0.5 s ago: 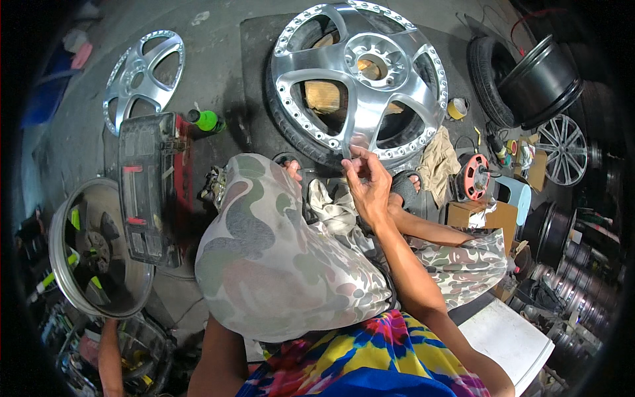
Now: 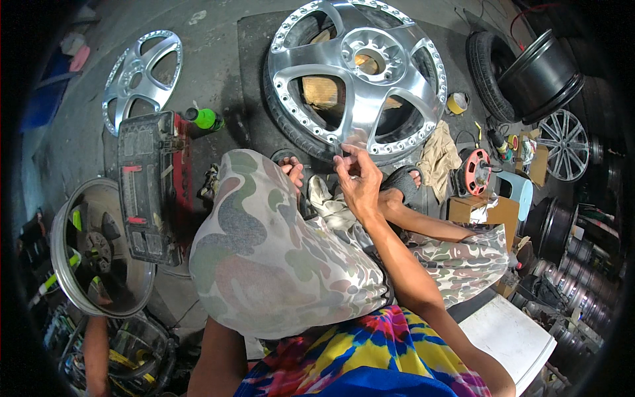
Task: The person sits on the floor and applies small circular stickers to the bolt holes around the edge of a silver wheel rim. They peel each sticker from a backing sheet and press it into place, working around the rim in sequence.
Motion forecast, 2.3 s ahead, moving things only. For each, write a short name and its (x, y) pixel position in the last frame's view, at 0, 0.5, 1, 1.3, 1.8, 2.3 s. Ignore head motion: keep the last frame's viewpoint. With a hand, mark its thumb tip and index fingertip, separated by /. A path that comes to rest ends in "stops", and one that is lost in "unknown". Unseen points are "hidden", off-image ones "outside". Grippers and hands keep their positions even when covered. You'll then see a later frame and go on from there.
small gray sticker piece: (339, 151) (355, 136) (322, 93) (309, 81) (291, 74) (289, 76)
right hand: (338, 159)/(344, 146) (354, 141)/(356, 135) (324, 102)/(328, 102) (315, 85)/(319, 82) (295, 79)/(296, 71) (290, 84)/(292, 77)

